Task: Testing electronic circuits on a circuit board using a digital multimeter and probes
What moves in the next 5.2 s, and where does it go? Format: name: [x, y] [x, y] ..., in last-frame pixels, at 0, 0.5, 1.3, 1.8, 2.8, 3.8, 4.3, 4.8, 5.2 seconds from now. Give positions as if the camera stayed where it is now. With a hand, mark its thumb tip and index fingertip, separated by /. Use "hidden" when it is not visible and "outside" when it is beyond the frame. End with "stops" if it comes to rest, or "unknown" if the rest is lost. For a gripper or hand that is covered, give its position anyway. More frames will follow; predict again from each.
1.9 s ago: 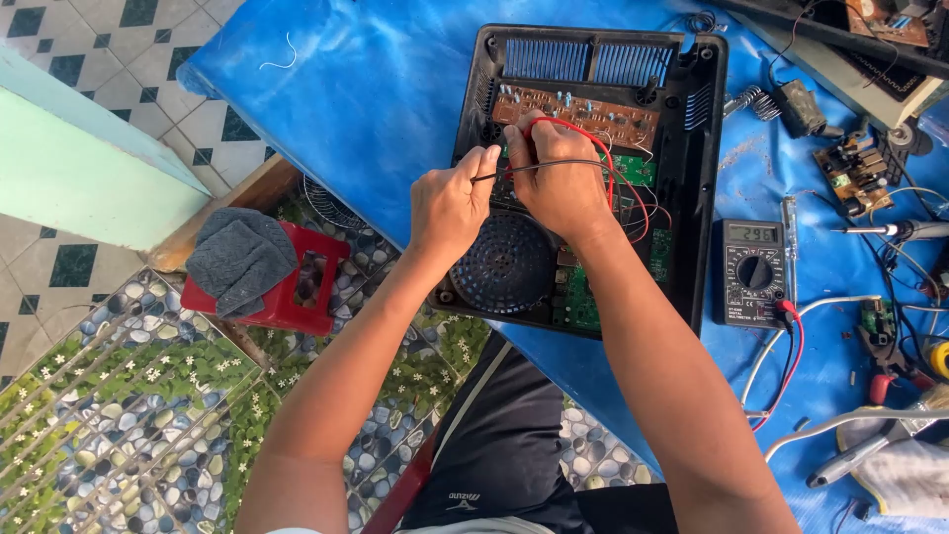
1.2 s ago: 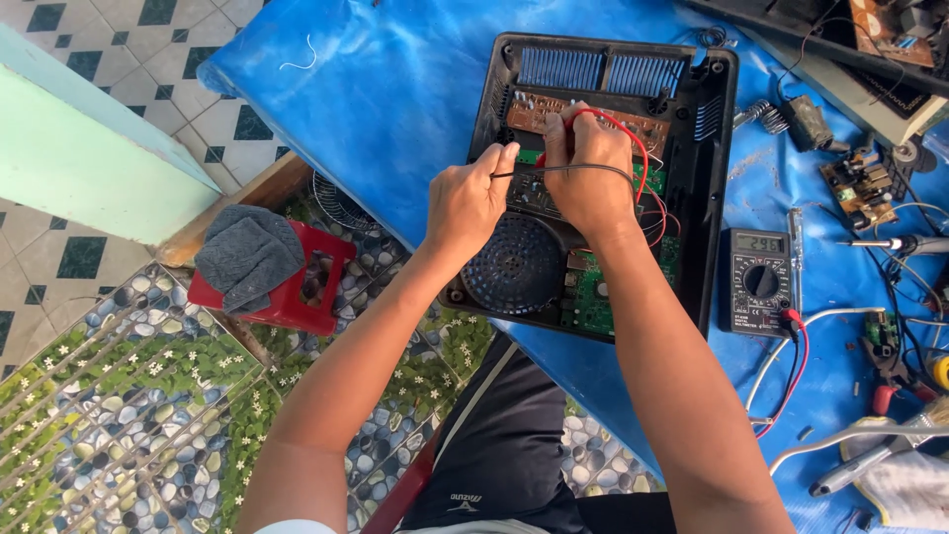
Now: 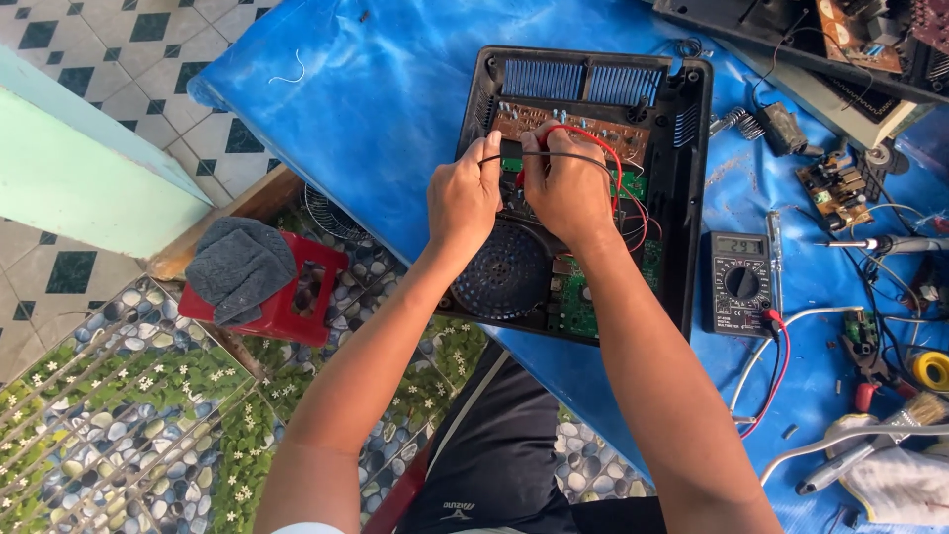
red multimeter probe: [531, 162] [531, 159] [532, 160] [532, 159] [531, 161] [529, 162] [528, 162] [531, 160] [548, 152]
right hand: [530, 135]/[534, 142] [533, 134]/[536, 141] [531, 134]/[535, 142] [531, 133]/[533, 147] [531, 134]/[534, 148] [527, 138]/[532, 152] [526, 138]/[531, 153] [527, 137]/[536, 146] [547, 126]/[555, 145]

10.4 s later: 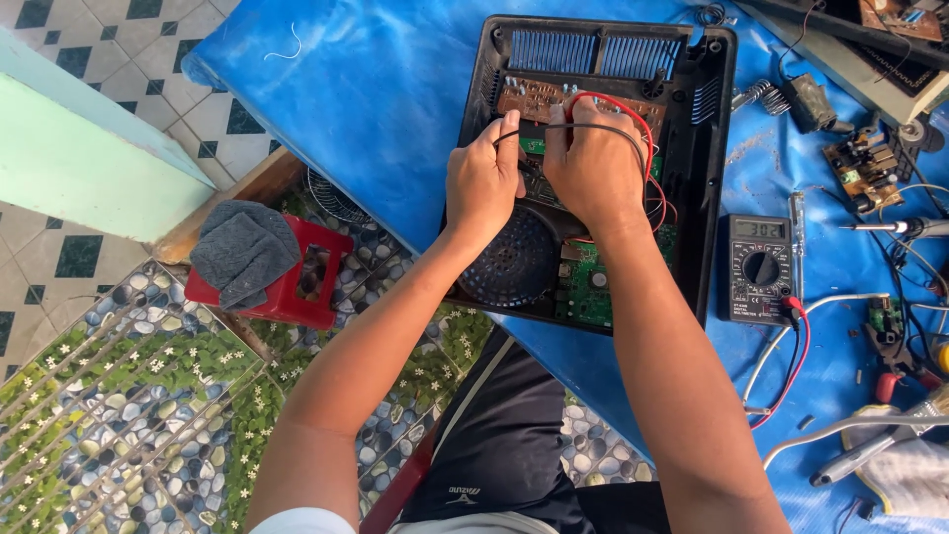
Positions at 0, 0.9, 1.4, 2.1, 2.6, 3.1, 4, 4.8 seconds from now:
red multimeter probe: [558, 136] [558, 138] [565, 144] [578, 154] stops
black multimeter probe: [501, 151] [500, 151] [506, 156] [523, 161] [524, 161] [524, 163] [515, 155] [516, 153]
left hand: [514, 124]/[528, 147] [514, 124]/[526, 151] [509, 115]/[522, 164] [528, 126]/[536, 174] [527, 124]/[535, 173] [528, 122]/[535, 173] [517, 114]/[530, 161] [515, 113]/[530, 161]
right hand: [560, 110]/[572, 132] [555, 107]/[571, 136] [561, 113]/[572, 124] [583, 122]/[588, 138] [584, 127]/[591, 136] [582, 132]/[588, 138] stops

